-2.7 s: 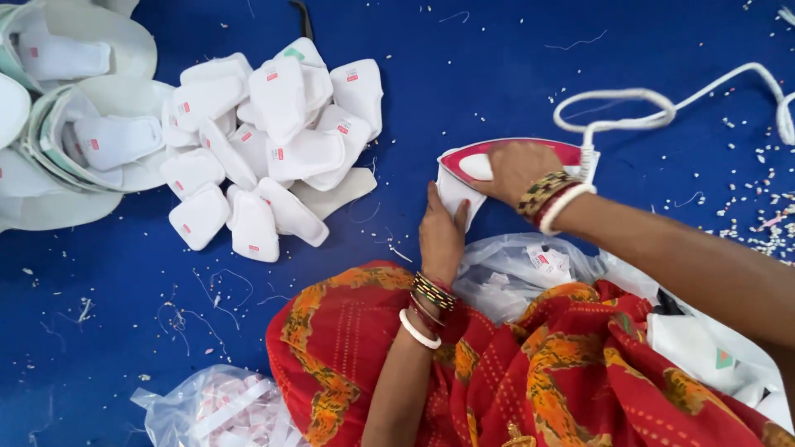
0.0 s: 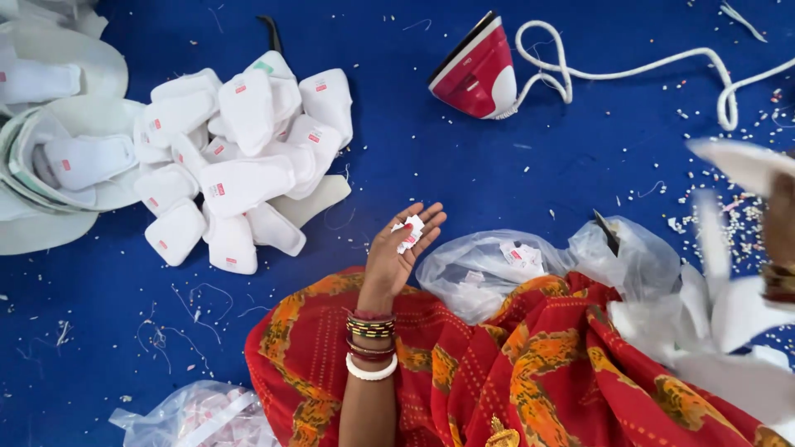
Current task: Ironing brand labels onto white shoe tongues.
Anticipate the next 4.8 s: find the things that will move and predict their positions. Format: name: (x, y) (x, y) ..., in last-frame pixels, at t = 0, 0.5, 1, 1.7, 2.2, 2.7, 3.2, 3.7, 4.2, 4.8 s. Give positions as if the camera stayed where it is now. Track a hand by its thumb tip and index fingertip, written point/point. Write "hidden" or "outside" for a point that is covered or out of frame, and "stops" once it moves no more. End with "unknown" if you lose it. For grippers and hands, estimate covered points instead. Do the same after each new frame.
pink and white electric iron: (476, 75) (476, 75) (476, 75) (476, 75) (476, 75) (476, 75) (476, 75) (473, 65) (485, 148) (473, 153)
white shoe tongue: (745, 164) (419, 202) (420, 173) (418, 177) (417, 175) (417, 174) (413, 172) (421, 176) (415, 171) (424, 180)
bunch of small red and white labels: (409, 232) (380, 225) (387, 225) hidden hidden hidden hidden hidden hidden hidden
single small red and white brand label: hidden hidden (411, 203) (442, 165) (440, 165) (440, 171) (433, 166) (435, 166) hidden hidden
left hand: (407, 224)/(418, 207) (386, 212)/(393, 204) (402, 209)/(409, 197) (429, 196)/(425, 184) (431, 197)/(434, 166) (429, 195)/(427, 169) (429, 195)/(430, 164) (430, 197)/(433, 163) (429, 190)/(431, 158) (433, 194)/(399, 168)
right hand: (747, 171)/(750, 158) (427, 191)/(411, 179) (420, 199)/(416, 193) (443, 164)/(435, 158) (443, 157)/(442, 151) (443, 166)/(437, 162) (433, 156)/(430, 153) (480, 91)/(504, 68) (446, 164)/(480, 146) (426, 163)/(453, 148)

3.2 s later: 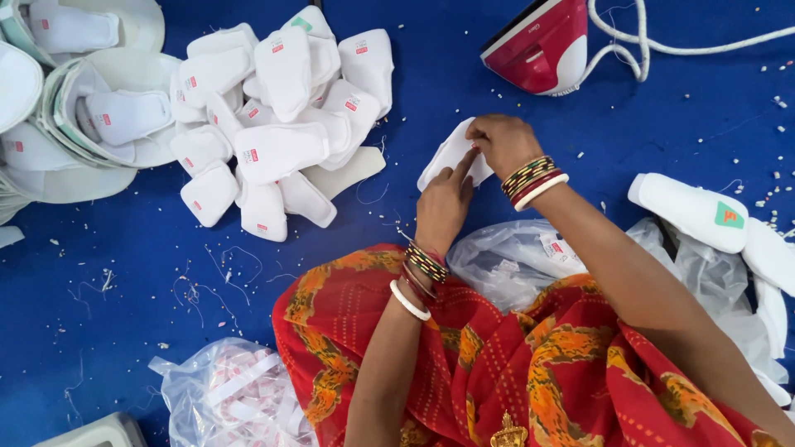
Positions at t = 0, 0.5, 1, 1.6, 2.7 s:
pink and white electric iron: (540, 50) (535, 39) (539, 134) (524, 138) (551, 41)
white shoe tongue: (455, 155) (464, 159) (457, 155) (466, 164) (245, 131)
left hand: (470, 180)/(473, 147) (470, 182)/(476, 146) (469, 175)/(475, 140) (473, 179)/(439, 149) (354, 208)/(357, 193)
right hand: (476, 138)/(473, 135) (537, 69)/(567, 43) (491, 148)/(530, 130) (469, 146)/(500, 131) (533, 84)/(567, 55)

